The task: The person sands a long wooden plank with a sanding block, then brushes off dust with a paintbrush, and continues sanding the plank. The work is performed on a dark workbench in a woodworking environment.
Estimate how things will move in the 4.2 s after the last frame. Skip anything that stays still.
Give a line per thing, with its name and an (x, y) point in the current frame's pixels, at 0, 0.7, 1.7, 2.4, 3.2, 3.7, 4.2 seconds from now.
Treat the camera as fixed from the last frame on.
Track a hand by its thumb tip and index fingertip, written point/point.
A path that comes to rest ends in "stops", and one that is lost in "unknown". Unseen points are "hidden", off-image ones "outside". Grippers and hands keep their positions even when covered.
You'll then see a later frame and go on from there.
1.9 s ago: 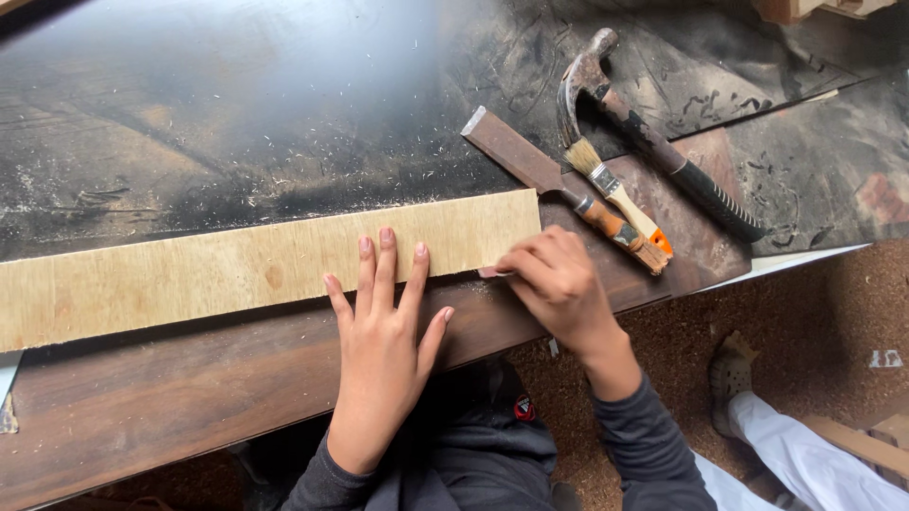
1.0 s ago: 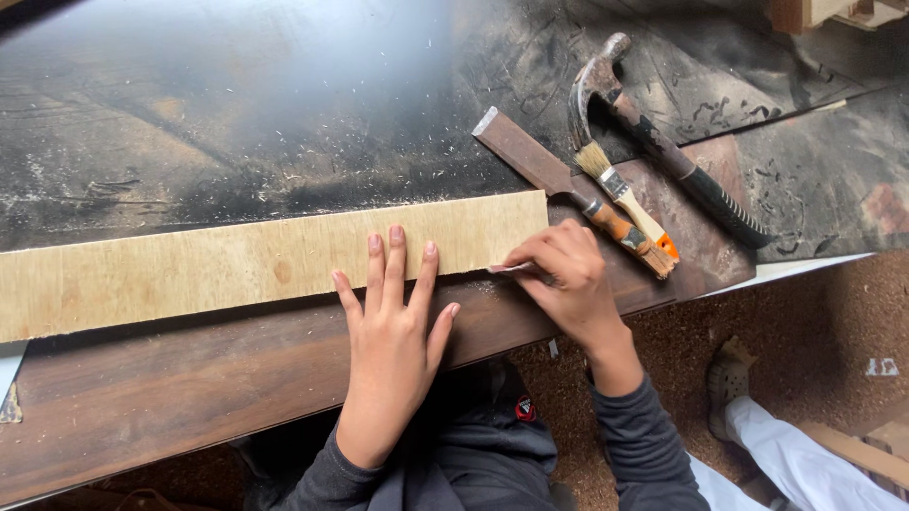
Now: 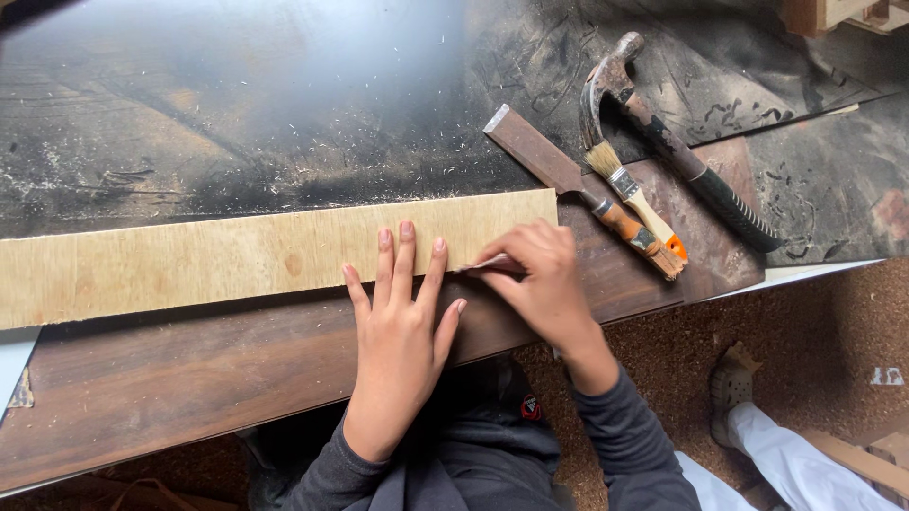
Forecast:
small folded reddish-brown sandpaper: (486, 264) (536, 248) (486, 257) (480, 248) (482, 254) (438, 261) (473, 255)
left hand: (459, 304)/(438, 240) (459, 305)/(438, 241) (458, 306)/(435, 240) (457, 305)/(433, 238) (433, 337)/(400, 272) (426, 330)/(400, 271) (401, 343)/(367, 278)
right hand: (479, 273)/(486, 262) (524, 241)/(541, 223) (490, 288)/(478, 264) (472, 280)/(473, 267) (470, 283)/(473, 278) (435, 292)/(439, 285) (465, 288)/(468, 276)

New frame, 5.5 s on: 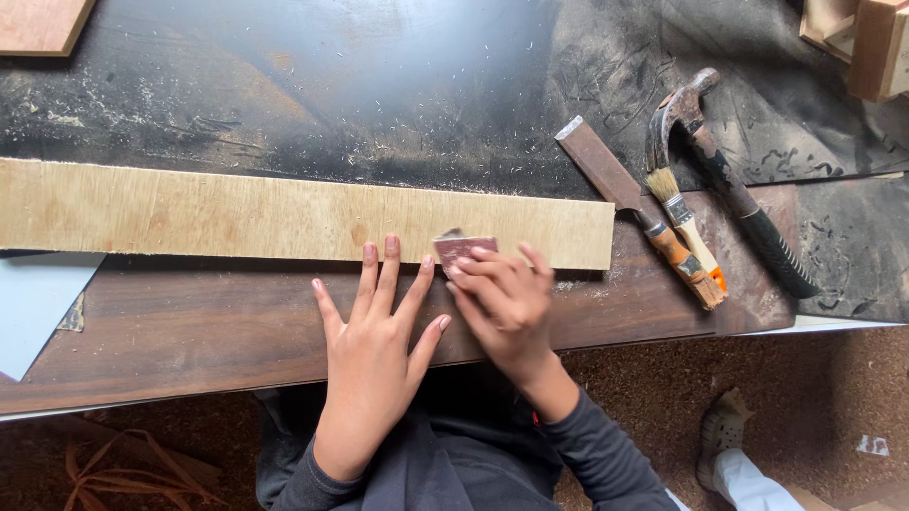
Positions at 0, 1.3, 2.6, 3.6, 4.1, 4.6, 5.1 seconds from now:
small folded reddish-brown sandpaper: (464, 254) (518, 273) (502, 261) (427, 254) (434, 260) (426, 249) (420, 258)
left hand: (445, 321)/(429, 258) (441, 320)/(428, 257) (439, 319)/(423, 256) (398, 308)/(369, 258) stops
right hand: (464, 285)/(464, 274) (498, 289)/(518, 274) (492, 264)/(499, 251) (435, 284)/(423, 262) (429, 284)/(423, 260) (438, 271)/(428, 257) (431, 279)/(420, 265)

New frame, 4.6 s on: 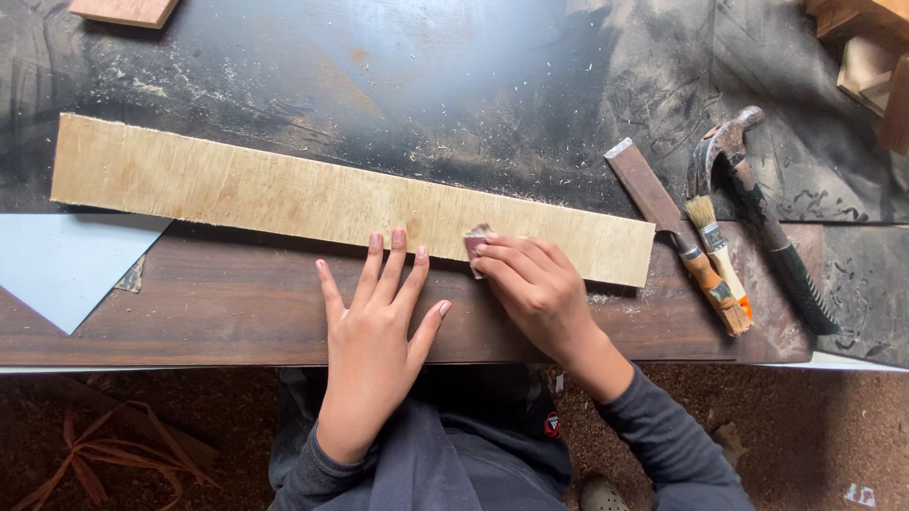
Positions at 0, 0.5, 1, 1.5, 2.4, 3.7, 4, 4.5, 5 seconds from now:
small folded reddish-brown sandpaper: (479, 251) (472, 260) (471, 258) (478, 260) (468, 257) (407, 244) (428, 256) (429, 251) (411, 245)
left hand: (444, 306)/(421, 251) (443, 308)/(419, 252) (442, 309)/(419, 251) (443, 308)/(418, 251) (443, 311)/(418, 251) (410, 298)/(374, 241) (410, 300)/(368, 235) (410, 299)/(350, 229) (411, 304)/(352, 231)
right hand: (486, 274)/(480, 259) (479, 280)/(471, 266) (477, 283)/(469, 267) (489, 282)/(477, 268) (471, 275)/(466, 264) (418, 272)/(405, 255) (433, 282)/(422, 267) (432, 276)/(422, 262) (413, 273)/(404, 257)

